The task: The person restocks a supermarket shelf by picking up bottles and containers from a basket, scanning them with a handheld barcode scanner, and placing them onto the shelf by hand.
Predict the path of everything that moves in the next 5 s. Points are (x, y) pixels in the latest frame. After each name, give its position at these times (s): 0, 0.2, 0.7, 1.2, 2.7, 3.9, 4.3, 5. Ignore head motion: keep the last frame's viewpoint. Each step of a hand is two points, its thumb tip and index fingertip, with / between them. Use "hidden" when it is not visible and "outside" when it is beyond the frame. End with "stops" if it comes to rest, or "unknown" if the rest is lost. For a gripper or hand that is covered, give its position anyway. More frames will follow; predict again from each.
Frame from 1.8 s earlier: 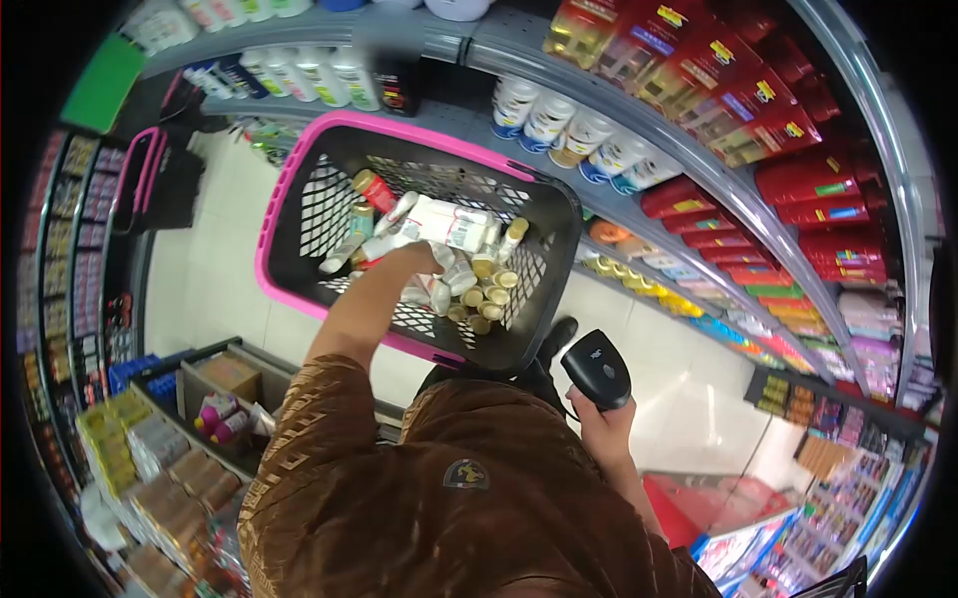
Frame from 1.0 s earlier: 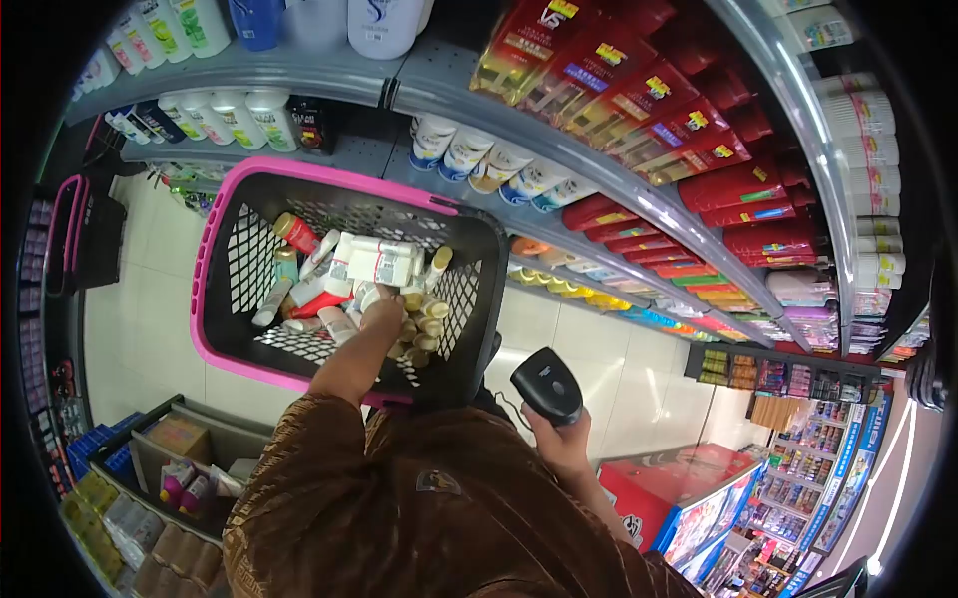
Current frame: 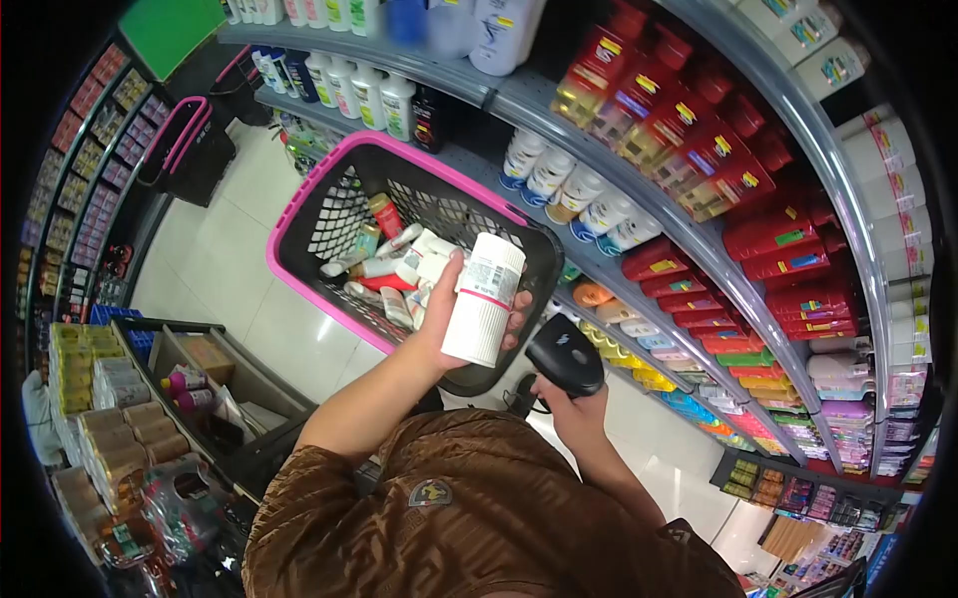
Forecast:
black handheld barcode scanner: (564, 356) (613, 378) (723, 406) (764, 424) (755, 437) (698, 368) (615, 362) (553, 361)
white ribbed bottle with pink band: (484, 299) (561, 324) (716, 398) (919, 351) (906, 267) hidden hidden hidden
left hand: (461, 253)/(524, 270) (541, 280)/(588, 302) (709, 367)/(709, 381) (925, 368)/(931, 297) (891, 283)/(886, 256) (452, 430)/(421, 406) (427, 336)/(413, 315) (473, 283)/(484, 261)
right hand: (546, 377)/(547, 359) (594, 403)/(599, 380) (717, 427)/(725, 409) (753, 438)/(767, 414) (744, 449)/(756, 431) (684, 386)/(683, 373) (587, 380)/(593, 362) (520, 373)/(531, 362)

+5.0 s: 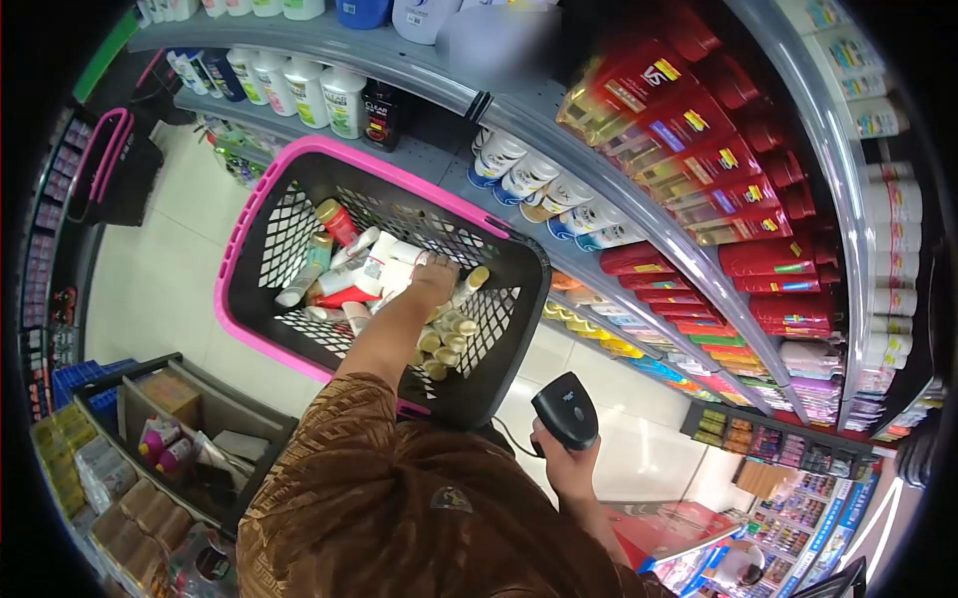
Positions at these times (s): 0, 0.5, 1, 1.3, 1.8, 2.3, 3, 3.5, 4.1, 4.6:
black handheld barcode scanner: (566, 411) (561, 398) (565, 398) (553, 372) (541, 391) (633, 442) (715, 441) (749, 425) (739, 431) (736, 415)
white ribbed bottle with pink band: hidden hidden (396, 305) (391, 308) (425, 407) (568, 434) (708, 459) (887, 422) (897, 310) (895, 291)
left hand: (442, 288)/(452, 262) (441, 277)/(442, 262) (419, 302)/(407, 290) (359, 254)/(377, 261) (450, 419)/(467, 363) (544, 448)/(577, 398) (685, 473)/(697, 442) (873, 410)/(901, 375) (887, 309)/(897, 277) (876, 291)/(879, 267)
right hand: (535, 427)/(543, 413) (531, 416)/(539, 401) (540, 413)/(543, 404) (522, 402)/(524, 383) (502, 428)/(502, 379) (610, 479)/(625, 440) (702, 474)/(710, 435) (737, 452)/(741, 430) (729, 457)/(733, 431) (728, 441)/(729, 417)

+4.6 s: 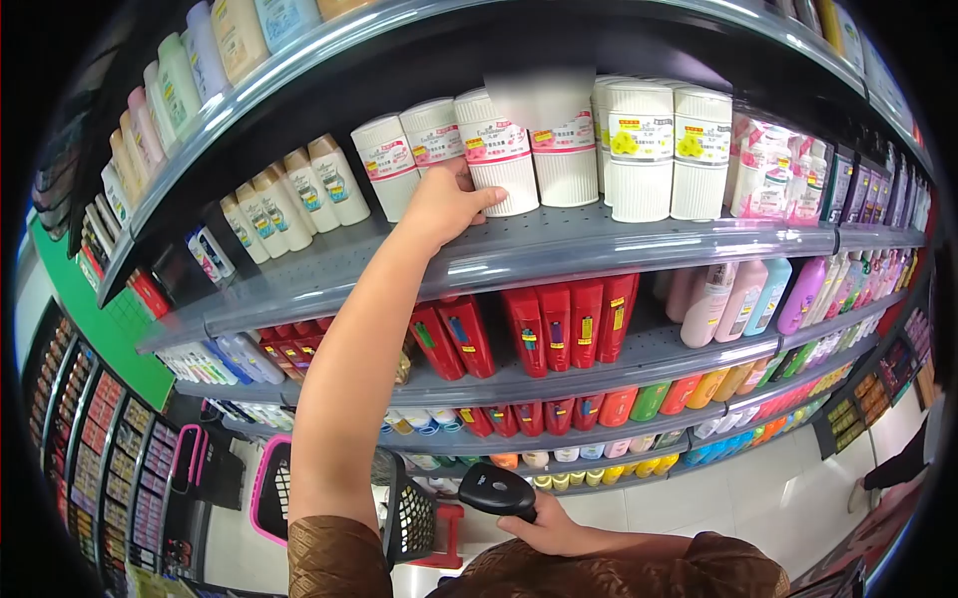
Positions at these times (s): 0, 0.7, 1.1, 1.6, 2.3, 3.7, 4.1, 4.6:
black handheld barcode scanner: (497, 490) (489, 494) (477, 499) (378, 500) (336, 519) (293, 529) (317, 529) (386, 525)
white ribbed bottle with pink band: hidden hidden hidden hidden hidden (241, 502) (283, 517) (331, 508)
left hand: (503, 192)/(489, 176) (496, 194)/(474, 169) (467, 195)/(442, 172) (290, 573)/(276, 558) (390, 531)/(384, 519) (239, 495)/(276, 490) (272, 509)/(329, 511) (311, 491)/(364, 486)
right hand: (498, 523)/(491, 497) (490, 526)/(483, 502) (474, 531)/(471, 507) (378, 523)/(381, 519) (325, 534)/(338, 530) (291, 549)/(295, 530) (312, 553)/(325, 530) (395, 555)/(393, 521)

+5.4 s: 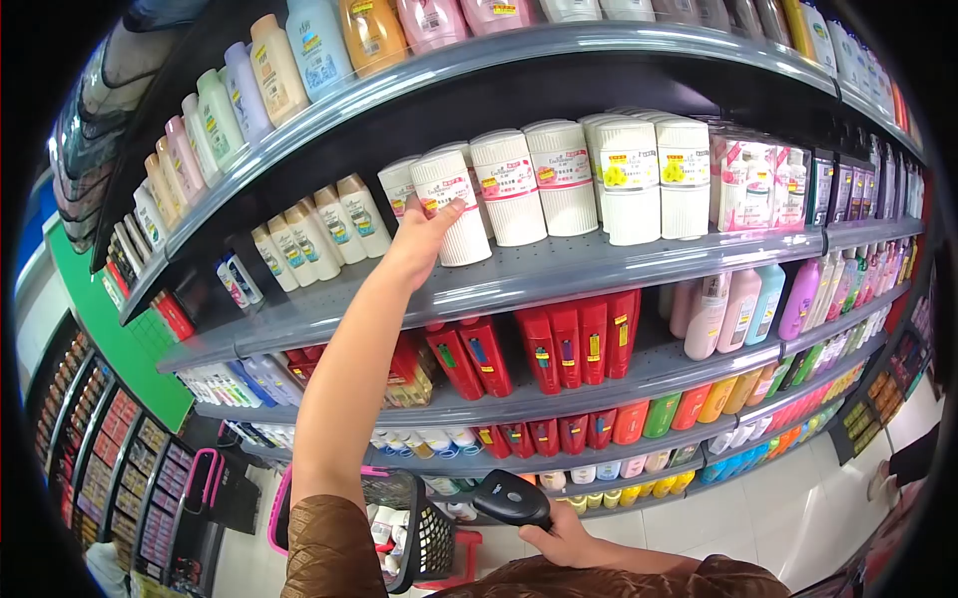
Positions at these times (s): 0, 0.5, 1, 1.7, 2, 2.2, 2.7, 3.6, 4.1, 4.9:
black handheld barcode scanner: (512, 499) (507, 493) (506, 495) (476, 519) (424, 531) (391, 517) (369, 524) (368, 524) (367, 525) (355, 529)
white ribbed bottle with pink band: hidden hidden hidden hidden hidden hidden hidden (354, 526) (276, 486) (323, 522)
left hand: (456, 200)/(442, 187) (468, 245)/(445, 236) (469, 242)/(445, 242) (397, 266)/(388, 261) (348, 485)/(347, 477) (324, 545)/(322, 541) (361, 550)/(359, 544) (354, 529)/(356, 527) (258, 484)/(275, 470) (308, 500)/(339, 496)
right hand: (517, 532)/(511, 502) (514, 522)/(506, 493) (514, 526)/(506, 499) (477, 550)/(477, 526) (426, 555)/(425, 546) (392, 537)/(395, 539) (384, 535)/(372, 515) (383, 537)/(372, 517) (381, 538)/(370, 519) (366, 546)/(361, 521)

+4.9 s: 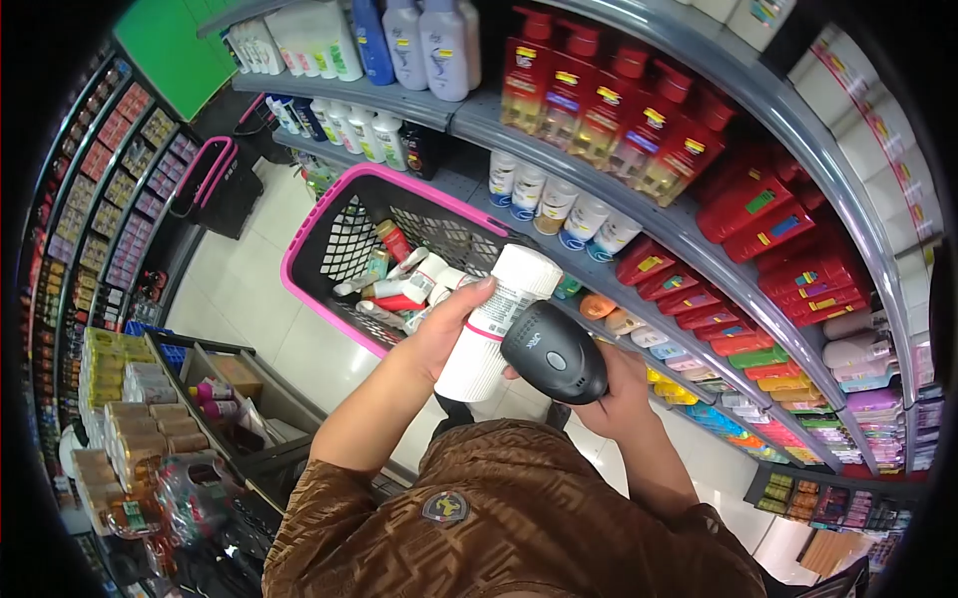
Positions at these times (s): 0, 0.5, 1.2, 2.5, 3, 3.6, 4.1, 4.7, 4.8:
black handheld barcode scanner: (554, 353) (721, 392) (747, 411) (712, 399) (715, 400) (527, 314) (346, 280) stops
white ribbed bottle with pink band: (495, 323) (853, 371) (920, 220) (855, 97) (858, 100) hidden hidden hidden hidden
left hand: (488, 275)/(542, 285) (821, 372)/(781, 216) unknown
right hand: (564, 390)/(574, 345) (713, 429)/(728, 392) (739, 444)/(748, 417) (706, 433)/(713, 408) (710, 435)/(714, 414) (524, 378)/(544, 318) (422, 352)/(428, 336) (412, 337)/(428, 328) (416, 324)/(429, 314)

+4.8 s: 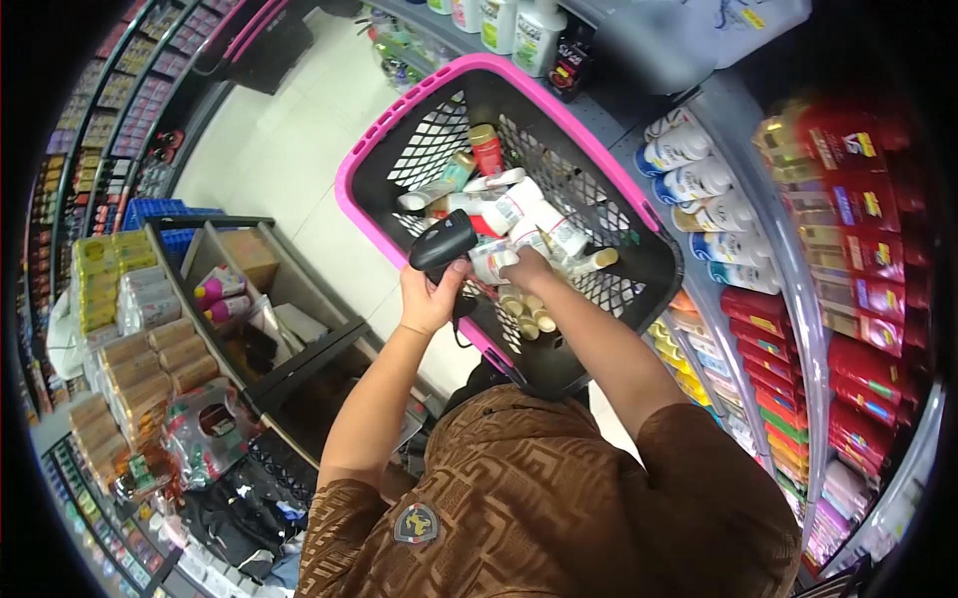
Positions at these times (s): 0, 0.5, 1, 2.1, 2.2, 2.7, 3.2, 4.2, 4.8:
black handheld barcode scanner: (442, 244) (443, 232) (596, 407) (746, 460) (750, 462) (738, 460) (721, 451) (732, 460) (733, 461)
white ribbed bottle with pink band: (495, 262) (582, 323) (643, 425) (828, 565) hidden hidden hidden hidden hidden
left hand: (462, 261)/(460, 252) (470, 271)/(472, 250) (580, 448)/(590, 422) (729, 482)/(730, 475) (732, 485)/(732, 476) (720, 485)/(721, 470) (702, 477)/(703, 463) (715, 484)/(714, 471) (717, 483)/(713, 472)
right hand: (501, 276)/(515, 261) (625, 320)/(625, 284) (673, 374)/(628, 358) (824, 564)/(855, 523) unknown

